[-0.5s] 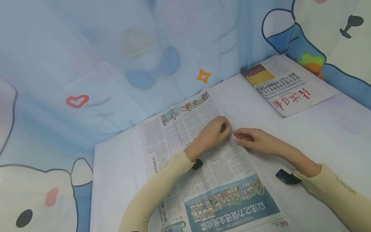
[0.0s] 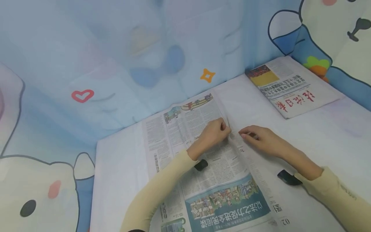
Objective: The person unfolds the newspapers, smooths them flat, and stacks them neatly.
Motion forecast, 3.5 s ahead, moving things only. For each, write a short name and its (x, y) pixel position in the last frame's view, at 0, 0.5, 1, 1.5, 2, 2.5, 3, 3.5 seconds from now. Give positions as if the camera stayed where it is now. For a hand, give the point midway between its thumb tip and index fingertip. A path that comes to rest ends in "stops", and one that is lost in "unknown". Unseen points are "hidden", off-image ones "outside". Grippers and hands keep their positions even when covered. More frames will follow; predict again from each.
large newspaper with teal illustration: (208, 169) (206, 172) (198, 170) (186, 171) (180, 173) stops
left hand: (234, 130) (210, 130) (156, 144) (127, 171) (123, 177) (108, 182) (90, 190) (97, 186)
right hand: (249, 134) (247, 131) (244, 131) (243, 132) (248, 129) (263, 125) (276, 118) (277, 118)

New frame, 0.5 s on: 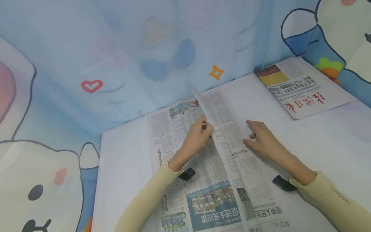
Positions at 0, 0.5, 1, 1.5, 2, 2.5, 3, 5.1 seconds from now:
large newspaper with teal illustration: (212, 168) (203, 165) (191, 166) (186, 167) stops
left hand: (217, 126) (164, 138) (134, 163) (130, 168) (115, 172) (98, 179) (104, 175) (98, 179)
right hand: (254, 130) (251, 129) (250, 131) (255, 128) (270, 124) (284, 119) (285, 118) (289, 121)

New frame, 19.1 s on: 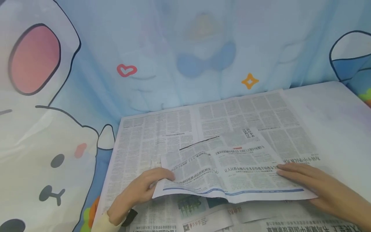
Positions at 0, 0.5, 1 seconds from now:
newspaper with red masthead and yellow photo: (223, 173) (226, 188) (224, 177)
left hand: (182, 179) (171, 177) (166, 151)
right hand: (293, 181) (314, 188) (301, 143)

